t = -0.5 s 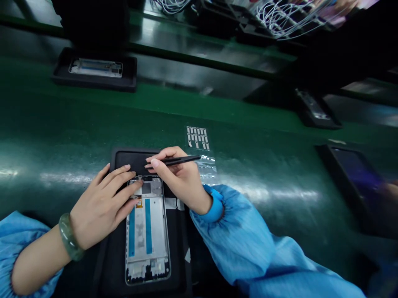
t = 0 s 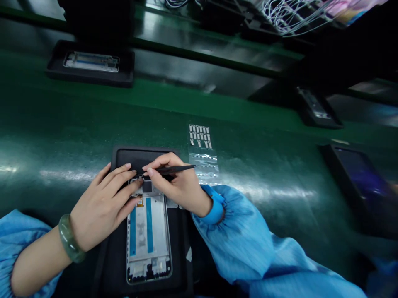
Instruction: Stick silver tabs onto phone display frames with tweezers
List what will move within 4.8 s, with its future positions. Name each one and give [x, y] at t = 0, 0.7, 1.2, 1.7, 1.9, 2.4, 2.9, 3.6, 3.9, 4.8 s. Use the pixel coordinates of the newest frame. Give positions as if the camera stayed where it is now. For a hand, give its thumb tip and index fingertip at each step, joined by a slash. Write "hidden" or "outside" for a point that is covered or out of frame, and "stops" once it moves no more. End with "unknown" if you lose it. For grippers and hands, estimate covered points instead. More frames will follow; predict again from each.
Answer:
black tweezers: [168, 171] [165, 174] [165, 173] [159, 176] [166, 172] [163, 180] [152, 167] [165, 168] [164, 173] [162, 178]
right hand: [149, 171]/[150, 168] [150, 172]/[147, 170] [149, 171]/[145, 168] [146, 172]/[139, 171] [149, 170]/[145, 167] [145, 175]/[139, 172] [138, 169]/[134, 169] [145, 170]/[145, 166] [143, 173]/[141, 171] [143, 177]/[138, 175]

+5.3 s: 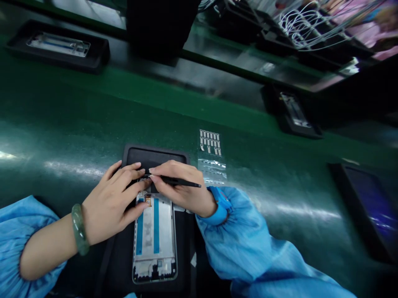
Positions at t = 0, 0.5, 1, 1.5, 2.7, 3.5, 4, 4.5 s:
black tweezers: [174, 180] [176, 184] [170, 175] [173, 170] [182, 167] [187, 151] [207, 113] hidden
taped black tray with phone display frame: [154, 226] [154, 226] [154, 226] [154, 226] [154, 226] [155, 225] [153, 131] [178, 73]
left hand: [144, 201]/[151, 183] [145, 202]/[150, 184] [146, 201]/[151, 183] [144, 200]/[150, 182] [145, 201]/[152, 182] [144, 199]/[151, 184] [118, 177]/[127, 158] [123, 177]/[126, 159]
right hand: [155, 178]/[149, 175] [155, 179]/[150, 176] [150, 173]/[148, 172] [156, 168]/[153, 167] [160, 166]/[158, 163] [179, 153]/[179, 150] [199, 114]/[202, 118] unknown

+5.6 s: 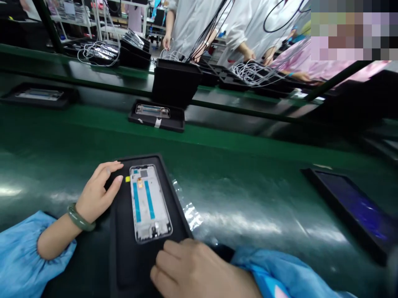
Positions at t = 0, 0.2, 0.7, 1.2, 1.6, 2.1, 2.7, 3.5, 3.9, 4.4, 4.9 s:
black tweezers: hidden hidden [178, 195] [217, 178] [171, 163] [152, 171] [154, 169] [154, 172] stops
plain black tray with phone display frame: [149, 222] [144, 234] stops
right hand: [164, 283]/[166, 281] outside/[157, 297] [180, 196]/[169, 183] [212, 178]/[206, 172] [165, 159]/[160, 166] [138, 172]/[140, 172] [141, 166]/[148, 168] [141, 170]/[147, 175] stops

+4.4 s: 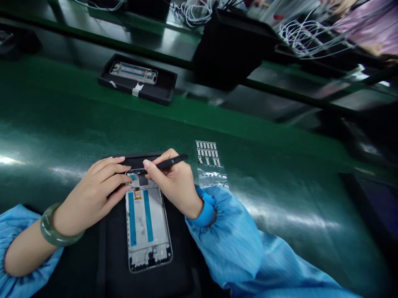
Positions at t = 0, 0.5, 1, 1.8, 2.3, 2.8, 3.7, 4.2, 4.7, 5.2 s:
black tweezers: [162, 165] [162, 165] [169, 166] [167, 161] [164, 155] [168, 154] [165, 155] [163, 152] [163, 157] [164, 155]
left hand: [126, 187]/[133, 178] [126, 187]/[136, 180] [129, 190]/[137, 177] [131, 190]/[139, 175] [132, 180]/[138, 168] [133, 180]/[138, 168] [133, 182]/[139, 170] stops
right hand: [146, 162]/[153, 167] [146, 161]/[153, 167] [149, 161]/[154, 167] [145, 162]/[150, 160] [146, 156]/[149, 153] [145, 155]/[146, 151] [145, 155]/[147, 155] [145, 152]/[147, 152] [145, 156]/[144, 156] [146, 156]/[146, 155]

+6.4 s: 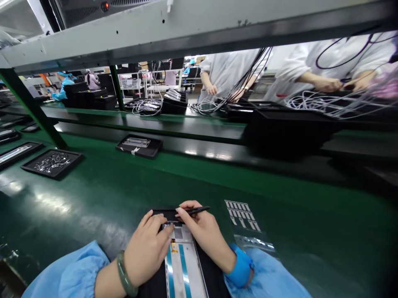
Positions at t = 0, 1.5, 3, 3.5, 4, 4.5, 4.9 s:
black tweezers: [192, 212] [188, 215] [187, 217] [188, 218] [188, 220] [185, 218] [185, 217]
left hand: [167, 237]/[176, 228] [167, 244]/[174, 229] stops
right hand: [180, 208]/[179, 209] [176, 215]/[175, 214] stops

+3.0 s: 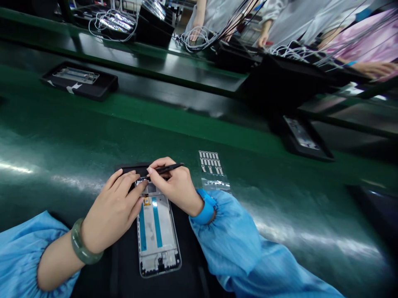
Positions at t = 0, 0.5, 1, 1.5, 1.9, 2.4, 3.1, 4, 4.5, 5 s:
black tweezers: [164, 170] [165, 171] [164, 173] [162, 171] [162, 170] [166, 167] [164, 173] [144, 164] [160, 166] [149, 176]
right hand: [151, 169]/[149, 169] [152, 169]/[150, 169] [152, 170]/[150, 169] [151, 171]/[147, 169] [150, 170]/[148, 168] [152, 168]/[149, 165] [150, 171]/[147, 169] [138, 170]/[134, 165] [148, 169]/[148, 169] [143, 176]/[142, 176]

